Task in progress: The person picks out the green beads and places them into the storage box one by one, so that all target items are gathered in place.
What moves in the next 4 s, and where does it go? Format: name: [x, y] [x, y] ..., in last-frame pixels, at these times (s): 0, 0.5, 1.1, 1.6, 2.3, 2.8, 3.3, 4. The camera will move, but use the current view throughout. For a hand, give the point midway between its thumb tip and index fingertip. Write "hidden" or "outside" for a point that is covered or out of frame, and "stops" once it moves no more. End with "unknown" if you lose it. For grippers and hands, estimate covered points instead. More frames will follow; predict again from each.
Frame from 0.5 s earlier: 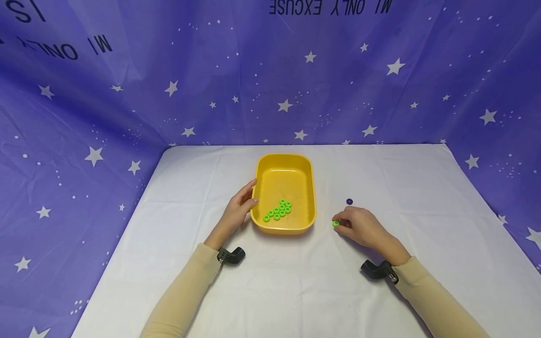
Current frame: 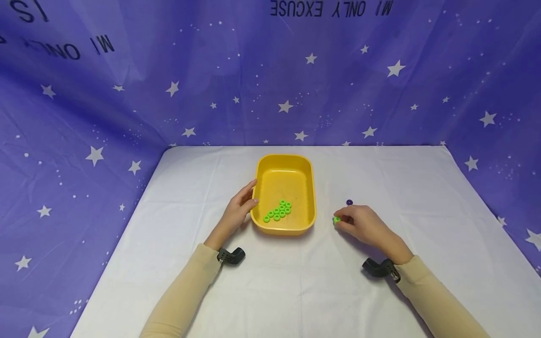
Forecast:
green ring bead: [336, 220] [328, 198] [295, 192] [286, 196] stops
right hand: [336, 222] [327, 200] [293, 194] [284, 197] [285, 197] [286, 196] [287, 196] [290, 200]

